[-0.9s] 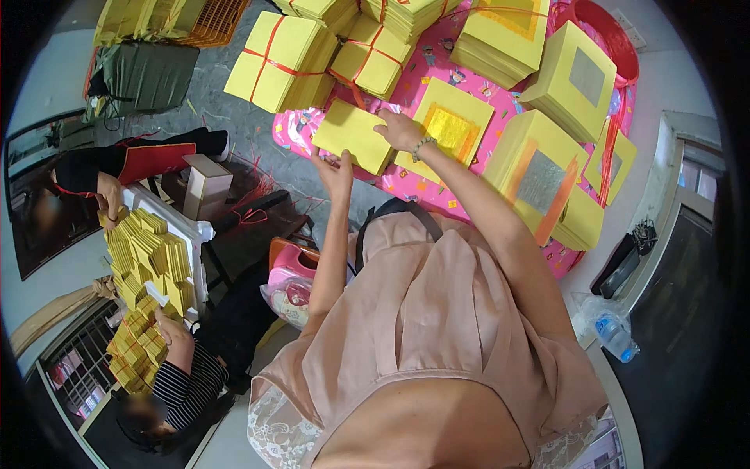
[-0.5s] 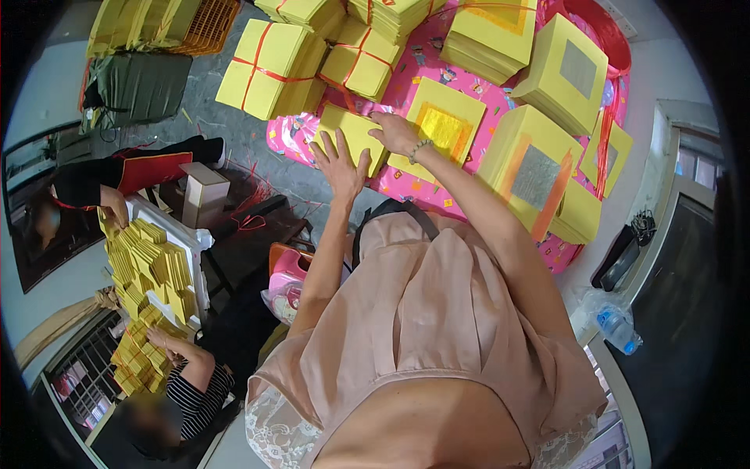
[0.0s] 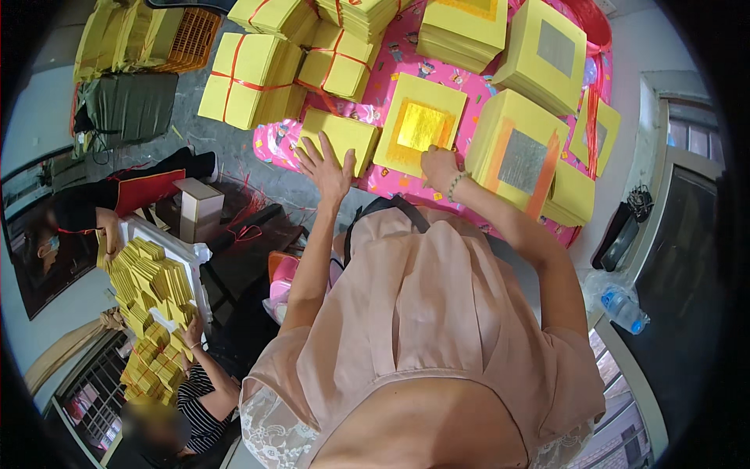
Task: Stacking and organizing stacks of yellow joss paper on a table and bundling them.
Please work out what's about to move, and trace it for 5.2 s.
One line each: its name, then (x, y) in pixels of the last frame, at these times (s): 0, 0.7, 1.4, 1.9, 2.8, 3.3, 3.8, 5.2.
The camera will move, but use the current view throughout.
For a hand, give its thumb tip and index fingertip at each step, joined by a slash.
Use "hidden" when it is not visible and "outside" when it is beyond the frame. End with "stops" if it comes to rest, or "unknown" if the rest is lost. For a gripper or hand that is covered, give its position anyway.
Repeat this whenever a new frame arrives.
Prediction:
yellow joss paper with gold foil: (423, 125) (420, 126) (421, 126) (421, 125) (421, 125) (424, 107) stops
left hand: (352, 152)/(320, 134) (409, 175)/(415, 156) (407, 174)/(412, 160) (405, 173)/(411, 160) (408, 169)/(409, 162) (418, 153)/(431, 126) (433, 148)/(435, 114) unknown
right hand: (431, 180)/(432, 163) (440, 174)/(439, 169) (433, 174)/(436, 170) (433, 175)/(437, 170) (433, 175)/(440, 168) (443, 129)/(445, 125) (445, 93)/(448, 82) (437, 132)/(437, 129)

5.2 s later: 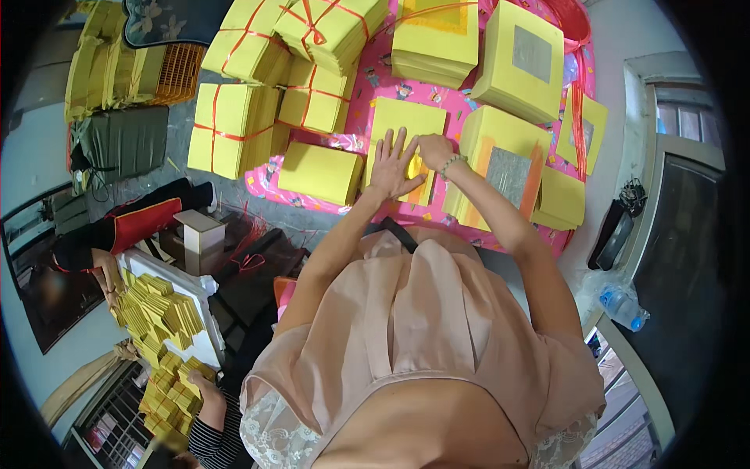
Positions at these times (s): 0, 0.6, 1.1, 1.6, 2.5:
yellow joss paper with gold foil: (409, 122) (410, 122) (411, 122) (413, 120) (340, 166)
right hand: (421, 151)/(422, 148) (418, 151)/(427, 146) (423, 154)/(434, 146) (426, 147)/(432, 142) (360, 156)/(367, 143)

